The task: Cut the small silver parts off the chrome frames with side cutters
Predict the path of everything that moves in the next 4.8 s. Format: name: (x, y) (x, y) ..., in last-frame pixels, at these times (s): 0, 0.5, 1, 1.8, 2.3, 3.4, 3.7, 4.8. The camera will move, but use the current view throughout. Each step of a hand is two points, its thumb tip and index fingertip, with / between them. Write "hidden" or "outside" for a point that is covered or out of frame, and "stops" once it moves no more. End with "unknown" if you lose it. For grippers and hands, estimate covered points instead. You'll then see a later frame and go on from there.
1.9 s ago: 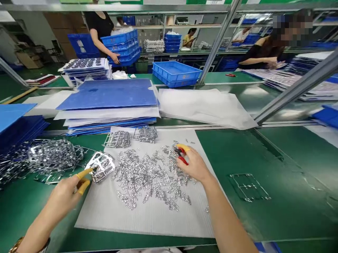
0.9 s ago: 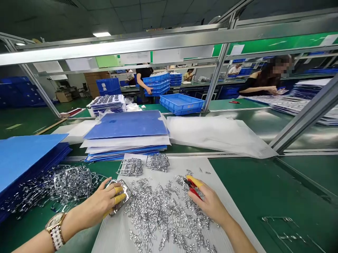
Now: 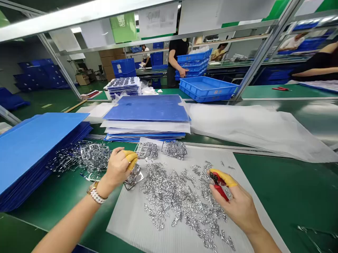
red-handled side cutters: (218, 183) (189, 180) (177, 180) (166, 183) (164, 182) (169, 176) (175, 183) (166, 189)
chrome frame with small silver parts: (132, 171) (172, 188) (167, 184) (157, 179) (158, 177) (159, 178) (158, 177) (155, 176)
left hand: (134, 160)/(138, 157) (169, 173)/(167, 171) (158, 165)/(173, 168) (149, 161)/(164, 161) (149, 161)/(163, 161) (148, 161)/(163, 162) (145, 159)/(163, 160) (140, 159)/(158, 158)
right hand: (212, 184)/(210, 170) (183, 180)/(183, 173) (179, 181)/(176, 171) (166, 184)/(166, 180) (165, 185)/(167, 178) (171, 179)/(175, 175) (175, 184)/(178, 178) (167, 190)/(170, 183)

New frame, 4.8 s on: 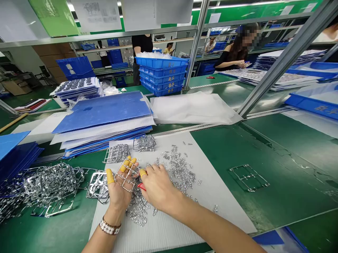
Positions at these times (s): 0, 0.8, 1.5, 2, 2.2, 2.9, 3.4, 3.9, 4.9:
red-handled side cutters: (141, 186) (144, 177) (125, 201) (138, 180) (138, 180) (142, 173) stops
left hand: (109, 166)/(128, 158) (111, 171)/(126, 158) (113, 166)/(126, 155) (114, 164)/(131, 156) (116, 165)/(133, 158) stops
right hand: (142, 186)/(144, 177) (142, 179)/(144, 174) (134, 189)/(128, 188) (137, 183)/(139, 176) (136, 182)/(139, 177) (143, 174)/(147, 170) stops

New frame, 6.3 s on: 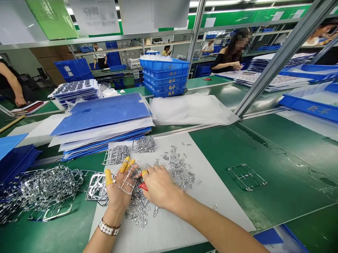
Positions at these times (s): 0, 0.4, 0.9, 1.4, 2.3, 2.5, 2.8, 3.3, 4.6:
red-handled side cutters: (143, 184) (139, 187) (139, 189) (165, 177) (162, 177) (162, 175) (162, 176) (148, 179) (140, 183)
chrome frame with small silver parts: (98, 187) (98, 187) (98, 187) (98, 187) (105, 185) (81, 190) (130, 183) stops
left hand: (109, 167)/(128, 159) (108, 169)/(127, 159) (109, 169)/(127, 159) (83, 177)/(74, 162) (108, 184)/(100, 167) (85, 184)/(83, 165) (115, 166)/(129, 158) (121, 167)/(134, 158) (117, 170)/(134, 162)
right hand: (143, 186)/(146, 177) (139, 189)/(142, 180) (141, 190)/(142, 181) (165, 178)/(163, 173) (162, 179)/(159, 167) (160, 178)/(158, 164) (161, 177)/(158, 163) (146, 180)/(144, 170) (139, 185)/(141, 178)

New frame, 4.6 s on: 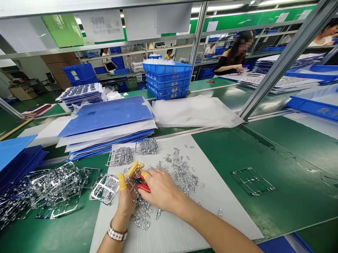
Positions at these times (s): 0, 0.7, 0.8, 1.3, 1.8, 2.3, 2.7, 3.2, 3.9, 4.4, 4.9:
red-handled side cutters: (143, 184) (148, 180) (149, 178) (148, 177) (148, 178) (152, 181) (149, 183) (148, 185) (142, 193) (153, 171) (144, 185)
chrome frame with small silver parts: (133, 183) (134, 183) (134, 183) (135, 183) (135, 184) (134, 184) (132, 183) (132, 183) (131, 181) (137, 182) (132, 176)
left hand: (121, 171)/(137, 164) (119, 171)/(137, 165) (119, 170)/(137, 165) (120, 172)/(135, 168) (120, 172)/(137, 167) (117, 170)/(136, 165) (116, 172)/(135, 163) (114, 172)/(134, 164) (113, 174)/(132, 164) (139, 187)/(134, 165) (118, 172)/(125, 160)
right hand: (142, 186)/(144, 180) (147, 183)/(150, 177) (149, 180)/(152, 176) (149, 179)/(153, 177) (149, 179)/(153, 177) (151, 181)/(155, 177) (149, 185)/(153, 180) (148, 187)/(152, 181) (141, 195)/(147, 188) (146, 179)/(147, 175) (144, 184)/(138, 178)

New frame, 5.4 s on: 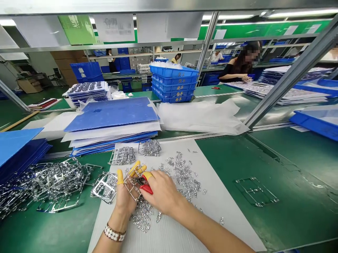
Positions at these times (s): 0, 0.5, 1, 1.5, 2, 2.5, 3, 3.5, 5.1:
red-handled side cutters: (145, 186) (144, 185) (146, 184) (143, 184) (145, 184) (148, 178) (154, 184) (150, 184) (163, 184)
left hand: (122, 168)/(138, 162) (123, 169)/(137, 163) (125, 169)/(141, 164) (124, 169)/(140, 165) (124, 169)/(139, 165) (125, 169)/(142, 166) (123, 169)/(140, 166) (122, 170)/(140, 166) (97, 185)/(108, 165)
right hand: (144, 188)/(144, 181) (142, 187)/(146, 182) (144, 186)/(148, 182) (141, 186)/(147, 182) (144, 185)/(149, 179) (148, 179)/(153, 176) (153, 186)/(157, 180) (151, 186)/(156, 181) (164, 184)/(163, 179)

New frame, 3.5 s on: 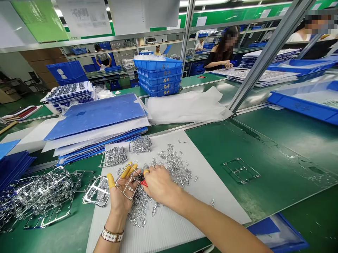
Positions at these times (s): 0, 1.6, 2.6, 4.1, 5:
red-handled side cutters: (143, 181) (155, 179) (155, 179) (138, 183) (142, 175)
chrome frame with small silver parts: (97, 190) (97, 190) (89, 189) (129, 184) (130, 183)
left hand: (112, 172)/(130, 165) (81, 192)/(94, 169) (89, 187)/(91, 165) (121, 170)/(132, 164) (119, 171)/(132, 165)
right hand: (143, 183)/(148, 177) (156, 178)/(155, 174) (153, 181)/(152, 173) (137, 184)/(141, 178) (142, 176)/(146, 173)

